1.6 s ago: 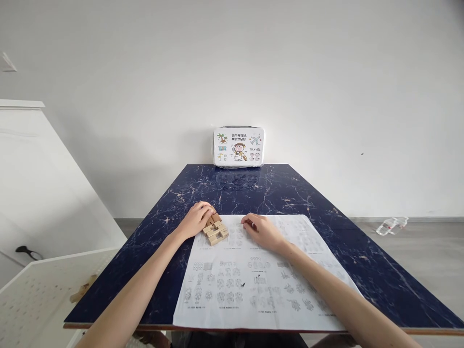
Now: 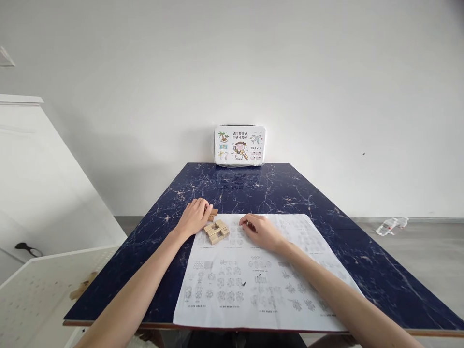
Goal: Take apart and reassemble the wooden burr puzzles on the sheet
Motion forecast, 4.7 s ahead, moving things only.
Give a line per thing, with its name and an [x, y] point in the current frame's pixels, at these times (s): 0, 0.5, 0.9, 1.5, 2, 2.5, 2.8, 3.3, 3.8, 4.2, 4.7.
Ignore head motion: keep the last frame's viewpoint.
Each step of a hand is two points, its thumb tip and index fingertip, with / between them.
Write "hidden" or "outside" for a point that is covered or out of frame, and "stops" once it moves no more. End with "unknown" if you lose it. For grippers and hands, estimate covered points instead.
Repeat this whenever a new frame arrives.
brown slotted wooden puzzle slat: [213, 213] [209, 213] [208, 213] [210, 212] [210, 213] [207, 209] [206, 206] [238, 228] [235, 223] [227, 224] [232, 233]
brown slotted wooden puzzle slat: hidden hidden hidden hidden hidden hidden hidden hidden [219, 251] [244, 232] [248, 221]
left hand: [211, 206]/[208, 212] [212, 206]/[205, 213] [210, 206]/[204, 215] [210, 205]/[204, 214] [210, 205]/[202, 214] [209, 205]/[200, 213] [205, 200]/[199, 210] [235, 217]/[228, 230] [236, 215]/[232, 229] [232, 208]/[226, 236] [240, 223]/[241, 234]
right hand: [246, 226]/[241, 227] [246, 227]/[240, 229] [246, 227]/[241, 229] [246, 227]/[241, 230] [247, 228]/[241, 230] [246, 228]/[240, 230] [246, 228]/[239, 231] [229, 246]/[231, 246] [234, 240]/[237, 243] [246, 214]/[246, 224] [253, 207]/[252, 217]

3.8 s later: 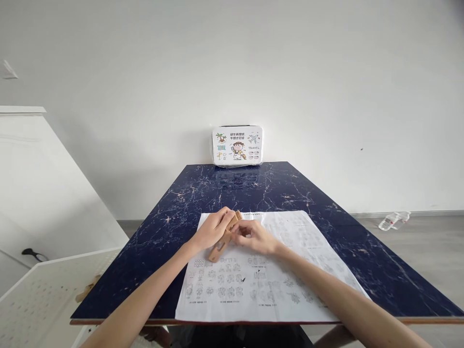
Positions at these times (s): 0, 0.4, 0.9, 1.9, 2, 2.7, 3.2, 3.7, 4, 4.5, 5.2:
brown slotted wooden puzzle slat: [233, 220] [226, 222] [231, 231] [225, 220] [225, 220] [221, 213] [222, 213] [225, 217] [227, 214] [221, 210] [221, 209]
brown slotted wooden puzzle slat: [219, 248] [242, 230] [247, 219] [249, 214] [250, 214] [242, 229] [245, 226] [246, 223] [245, 225] [252, 216] [245, 227]
brown notched wooden puzzle slat: hidden hidden hidden [233, 232] [236, 232] [233, 223] [235, 219] [236, 218] [235, 219] [237, 214] [239, 215]
left hand: [234, 213]/[231, 226] [230, 206]/[225, 233] [239, 221]/[240, 232] [237, 224]/[239, 218] [237, 224]/[239, 219] [234, 215]/[234, 210] [232, 212]/[237, 211] [226, 209]/[229, 220] [233, 214]/[233, 221] [231, 212]/[230, 214] [231, 212]/[232, 213]
right hand: [233, 237]/[236, 240] [244, 212]/[244, 222] [251, 205]/[251, 215] [254, 201]/[255, 213] [254, 202]/[255, 213] [243, 214]/[240, 219] [246, 210]/[242, 216] [247, 209]/[243, 215] [246, 209]/[242, 216] [253, 202]/[249, 209] [249, 204]/[245, 219]

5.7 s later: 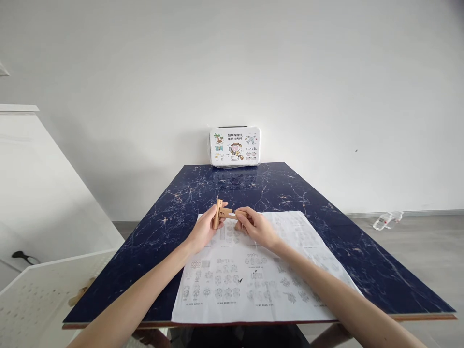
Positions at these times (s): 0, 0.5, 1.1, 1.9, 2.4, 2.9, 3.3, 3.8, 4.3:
brown slotted wooden puzzle slat: [217, 214] [218, 214] [218, 215] [220, 214] [223, 216] [226, 218] [231, 216] stops
left hand: [217, 203]/[227, 204] [219, 204]/[228, 204] [221, 207]/[230, 202] [221, 206]/[233, 205] [225, 209]/[238, 209] [227, 212]/[240, 211] [231, 214]/[243, 211] stops
right hand: [238, 214]/[236, 217] [238, 216]/[237, 221] [239, 218]/[237, 223] [238, 219]/[234, 222] [236, 221]/[238, 230] [235, 222]/[236, 230] [233, 224]/[233, 226] [233, 227]/[234, 232] [232, 226]/[237, 234]

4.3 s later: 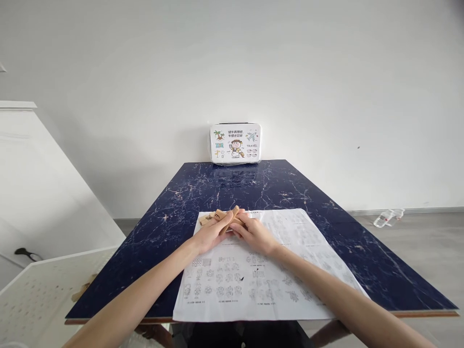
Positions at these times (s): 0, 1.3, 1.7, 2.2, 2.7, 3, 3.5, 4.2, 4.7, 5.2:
brown slotted wooden puzzle slat: [233, 213] [230, 217] [244, 202] [252, 198] [248, 200] [243, 205] [233, 208] stops
brown slotted wooden puzzle slat: hidden hidden hidden [251, 233] [252, 240] [237, 209] [236, 204] stops
brown notched wooden puzzle slat: [220, 214] [218, 210] [238, 194] [248, 190] [242, 192] [233, 200] [240, 216] [236, 218] stops
left hand: [233, 212]/[245, 211] [228, 206]/[245, 214] [223, 206]/[234, 209] [248, 239]/[254, 232] [248, 239]/[250, 244] [231, 213]/[238, 220] [227, 208]/[229, 208] [226, 207]/[228, 208] [225, 206]/[225, 207] [225, 205]/[223, 206]
right hand: [233, 224]/[238, 232] [232, 221]/[232, 230] [245, 205]/[245, 215] [252, 200]/[253, 210] [249, 203]/[248, 211] [243, 213]/[244, 217] [240, 219]/[243, 224] [239, 221]/[241, 225] stops

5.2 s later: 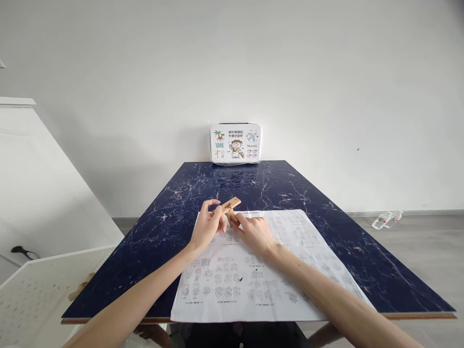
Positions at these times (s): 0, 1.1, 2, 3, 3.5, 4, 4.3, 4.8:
brown slotted wooden puzzle slat: [230, 210] [229, 210] [229, 211] [231, 212] [232, 209] [229, 212] [229, 211] [236, 201]
left hand: [224, 205]/[222, 206] [225, 207]/[224, 209] [226, 210]/[225, 212] [229, 213]/[222, 217] [224, 206]/[214, 207] [236, 225]/[228, 197] [236, 221]/[233, 203] [227, 208]/[225, 196]
right hand: [235, 221]/[238, 225] [235, 221]/[239, 226] [235, 222]/[238, 225] [237, 221]/[240, 227] [240, 215]/[243, 227] [237, 218]/[237, 231] [237, 215]/[238, 231] [247, 203]/[242, 217]

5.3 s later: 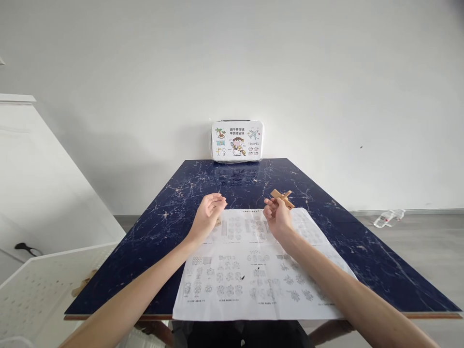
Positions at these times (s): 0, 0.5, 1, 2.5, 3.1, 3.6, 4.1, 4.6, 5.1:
pale notched wooden puzzle block: hidden [209, 227] [209, 227] [217, 231] [220, 208] [229, 211] [230, 214] [227, 225] [223, 230]
pale notched wooden puzzle block: hidden [217, 219] [217, 219] [240, 222] [245, 217] [237, 212] [235, 214] [233, 226] [231, 235]
left hand: [226, 202]/[223, 197] [212, 201]/[213, 206] [215, 203]/[210, 217] [217, 248]/[230, 222] [221, 221]/[223, 197] [233, 223]/[227, 195] [231, 224]/[228, 196] [230, 234]/[229, 197] [221, 243]/[237, 209]
right hand: [274, 196]/[273, 201] [271, 195]/[272, 203] [238, 214]/[242, 222] [233, 229]/[236, 217] [235, 223]/[243, 207] [234, 224]/[238, 202] [237, 227]/[232, 206] [237, 234]/[229, 209] [229, 247]/[231, 217]

